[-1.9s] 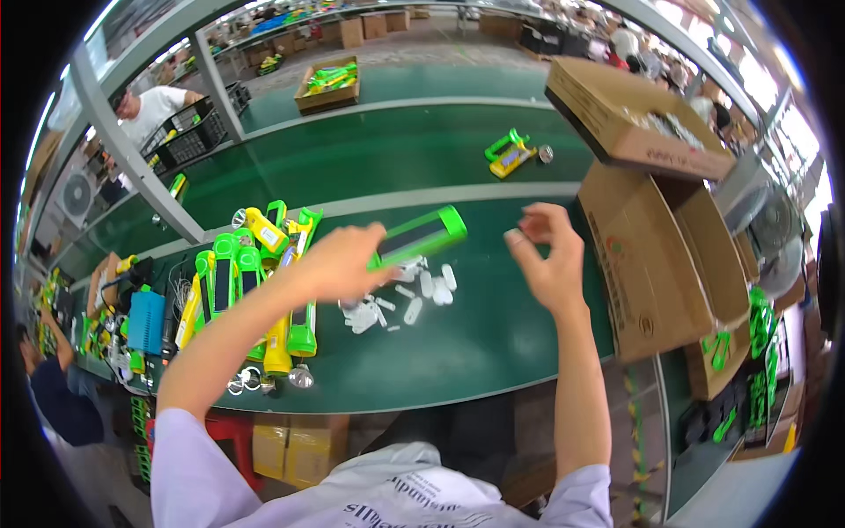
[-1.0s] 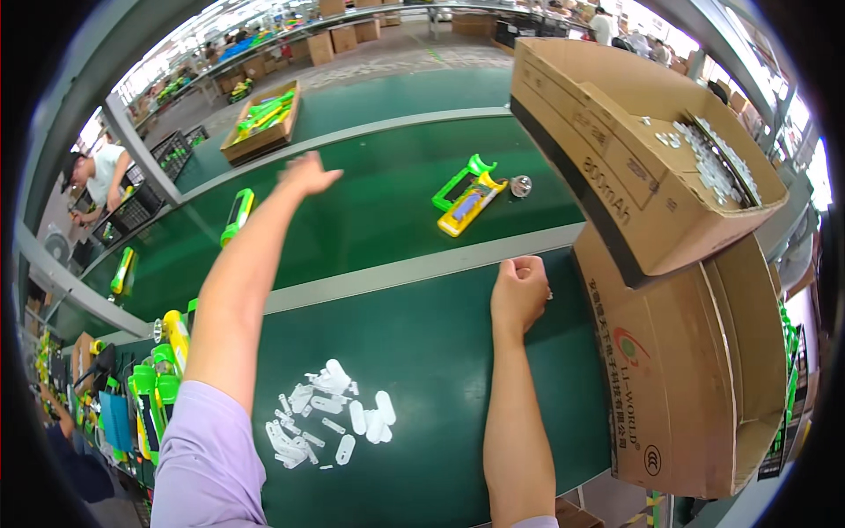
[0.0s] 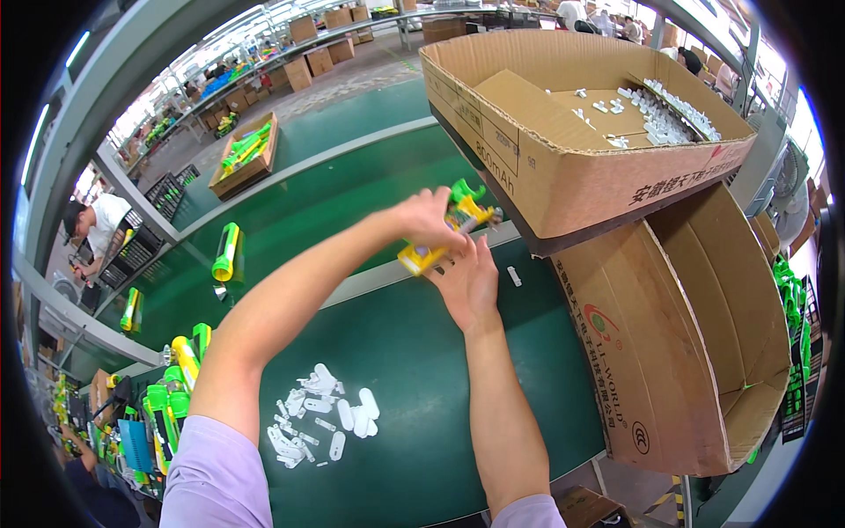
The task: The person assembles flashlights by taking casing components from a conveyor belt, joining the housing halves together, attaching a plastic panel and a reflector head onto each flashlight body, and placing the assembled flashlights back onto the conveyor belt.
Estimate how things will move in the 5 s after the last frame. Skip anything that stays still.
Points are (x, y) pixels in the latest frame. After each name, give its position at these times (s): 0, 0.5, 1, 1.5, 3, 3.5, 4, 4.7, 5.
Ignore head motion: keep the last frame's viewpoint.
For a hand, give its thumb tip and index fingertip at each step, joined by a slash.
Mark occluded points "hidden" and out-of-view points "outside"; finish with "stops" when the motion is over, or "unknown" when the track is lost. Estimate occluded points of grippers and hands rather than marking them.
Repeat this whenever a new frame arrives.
green and yellow flashlight: (446, 232) (445, 251) (408, 307) (404, 524) outside outside outside outside outside
left hand: (458, 249)/(441, 197) (440, 224)/(447, 215) (395, 267)/(393, 243) (381, 504)/(380, 465) outside/(408, 514) outside outside (344, 397)/(336, 385) (358, 392)/(348, 371)
right hand: (481, 236)/(451, 224) (471, 236)/(453, 224) (443, 280)/(420, 267) (437, 476)/(418, 454) (434, 522)/(431, 492) outside/(432, 506) outside outside outside

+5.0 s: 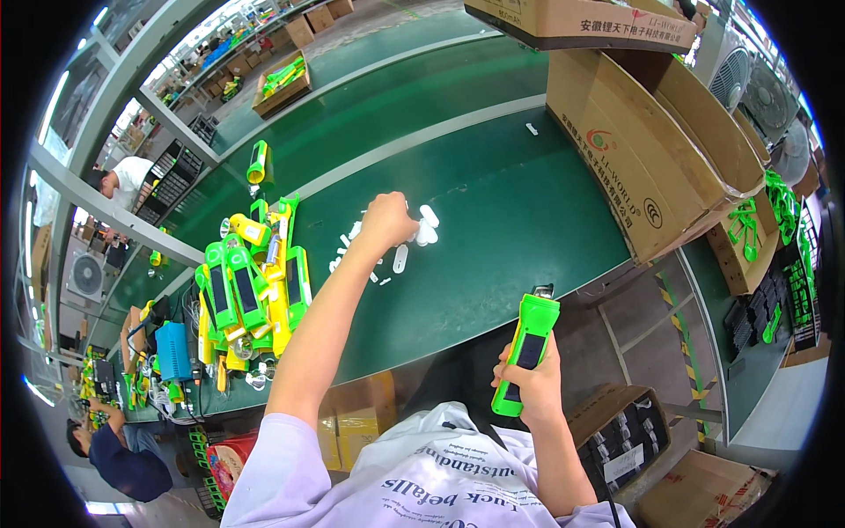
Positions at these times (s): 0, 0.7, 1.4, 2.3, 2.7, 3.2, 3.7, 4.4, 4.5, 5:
green and yellow flashlight: (527, 352) (521, 353) (510, 361) (504, 363) (505, 362) (508, 363) (508, 363) (512, 361) (511, 361) (504, 358)
white oval plastic panel: hidden (422, 303) (425, 316) (446, 320) (482, 345) (490, 344) (488, 346) (500, 344) (500, 345) (488, 353)
left hand: (410, 229)/(401, 214) (419, 303)/(411, 303) (410, 323)/(421, 307) (430, 330)/(442, 313) (480, 365)/(479, 337) (487, 360)/(484, 338) (486, 362)/(484, 339) (487, 363)/(491, 359) (488, 364)/(492, 357) (509, 357)/(493, 346)
right hand: (499, 369)/(520, 336) (493, 369)/(512, 334) (487, 383)/(500, 339) (478, 387)/(491, 339) (478, 384)/(492, 337) (479, 386)/(497, 334) (481, 386)/(498, 336) (487, 381)/(502, 337) (488, 381)/(503, 337) (476, 386)/(498, 338)

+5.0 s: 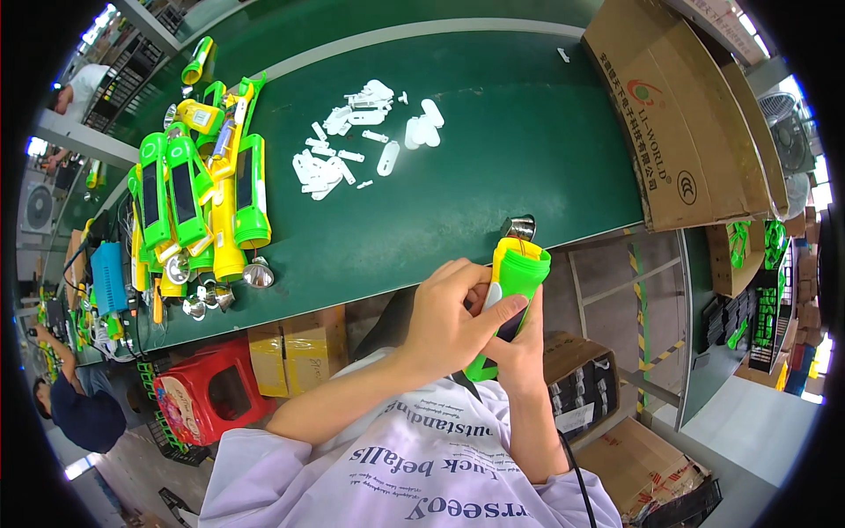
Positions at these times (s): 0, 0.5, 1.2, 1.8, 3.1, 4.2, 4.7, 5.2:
green and yellow flashlight: (508, 304) (509, 303) (495, 307) (495, 310) (480, 313) (500, 307) (515, 314) (519, 316)
white oval plastic panel: (492, 296) (494, 319) hidden hidden hidden hidden hidden hidden
small white plastic switch: hidden hidden hidden hidden hidden hidden (471, 189) (512, 318)
left hand: (520, 306)/(498, 287) (512, 326)/(488, 305) (519, 333)/(493, 281) (526, 334)/(495, 278) (459, 270)/(449, 261) (399, 106)/(390, 97) (475, 192)/(466, 189) (506, 323)/(511, 310)
right hand: (469, 331)/(501, 276) (470, 337)/(485, 299) (450, 343)/(474, 308) (446, 342)/(472, 307) (448, 347)/(447, 311) (476, 359)/(469, 307) (497, 373)/(486, 319) (489, 388)/(471, 341)

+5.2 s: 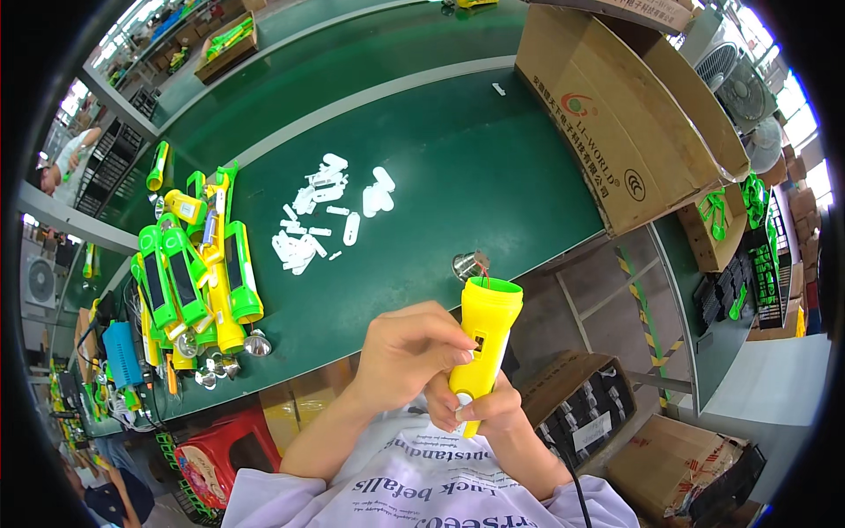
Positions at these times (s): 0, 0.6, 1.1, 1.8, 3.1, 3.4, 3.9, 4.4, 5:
green and yellow flashlight: (482, 348) (476, 353) (473, 360) (463, 366) (442, 372) (442, 372) (438, 368) (435, 368) (380, 283)
small white plastic switch: (471, 351) (469, 344) (465, 351) hidden hidden (431, 364) hidden hidden hidden
left hand: (467, 357)/(468, 345) (470, 348)/(454, 291) (469, 351)/(481, 326) (456, 351)/(469, 335) (433, 358)/(447, 339) (423, 358)/(448, 339) (418, 352)/(446, 339) (418, 350)/(438, 340) (375, 311)/(352, 267)
right hand: (464, 416)/(442, 377) (457, 415)/(434, 368) (452, 413)/(437, 374) (441, 411)/(436, 384) (427, 419)/(418, 395) (430, 419)/(424, 400) (418, 414)/(415, 390) (417, 414)/(417, 387) (430, 273)/(403, 235)

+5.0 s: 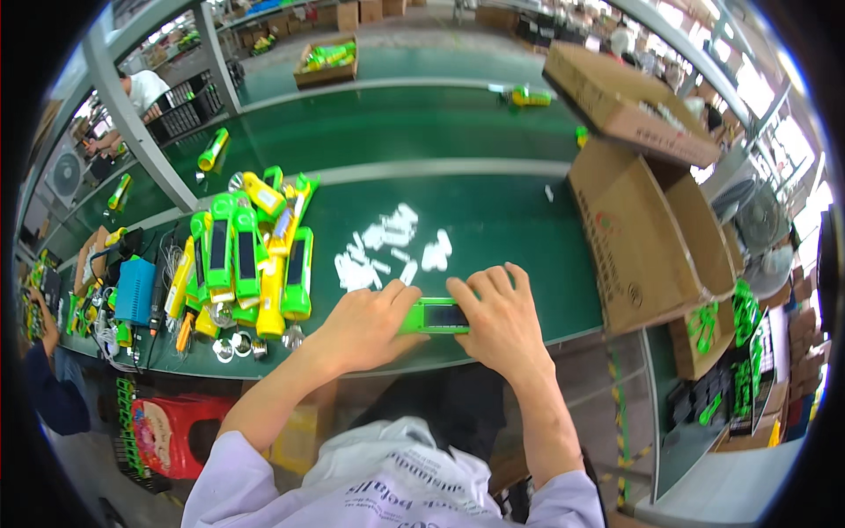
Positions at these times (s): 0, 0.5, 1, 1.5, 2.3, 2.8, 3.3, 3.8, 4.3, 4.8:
green and yellow flashlight: (438, 317) (391, 120) (311, 118) (297, 122) stops
green and yellow flashlight: (529, 96) (529, 96) (529, 96) (529, 96) (525, 93) (528, 101) (526, 381) (524, 355) (515, 329) (520, 325)
left hand: (419, 339)/(412, 300) (396, 139)/(380, 159) (317, 131)/(299, 137) (372, 100)/(348, 84) (522, 110)/(517, 99) (515, 129)/(509, 111) (482, 362)/(510, 343) (510, 378)/(510, 335) (489, 360)/(490, 317) (491, 352)/(486, 314)
right hand: (471, 322)/(464, 287) (516, 201)/(520, 200) (522, 184)/(522, 186) (511, 173)/(512, 173) (465, 209)/(466, 208) (494, 179)/(486, 179) (543, 349)/(485, 356) (521, 347)/(505, 328) (515, 330)/(496, 312) (525, 329)/(508, 311)

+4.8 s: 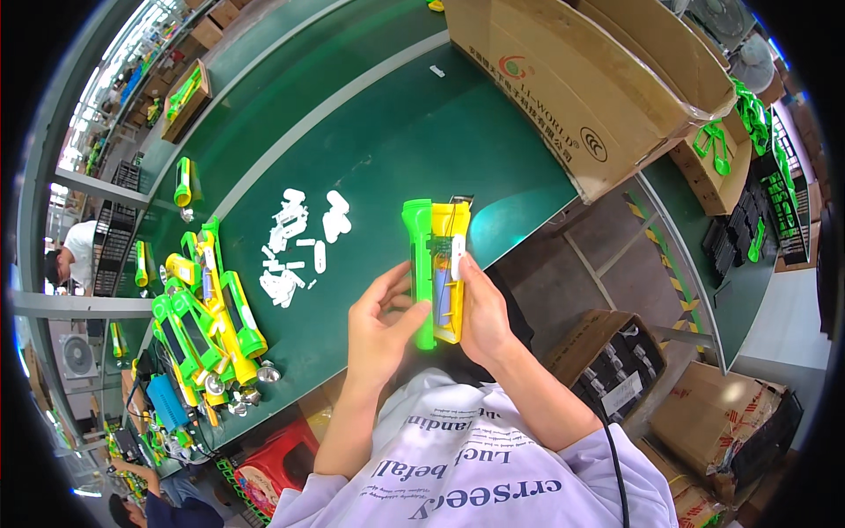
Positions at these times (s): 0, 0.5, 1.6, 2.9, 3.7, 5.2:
green and yellow flashlight: (436, 271) (438, 279) (433, 289) (468, 292) (474, 298) (460, 309)
white oval plastic panel: hidden hidden hidden hidden (344, 203) (435, 303)
left hand: (429, 307)/(409, 264) (440, 315)/(417, 269) (432, 305)/(425, 275) (306, 234)/(299, 225) (338, 230)/(332, 216) (437, 321)/(426, 291)
right hand: (462, 259)/(434, 246) (460, 263)/(437, 245) (446, 301)/(438, 258) (456, 313)/(463, 271) (462, 326)/(465, 283) (449, 342)/(447, 284)

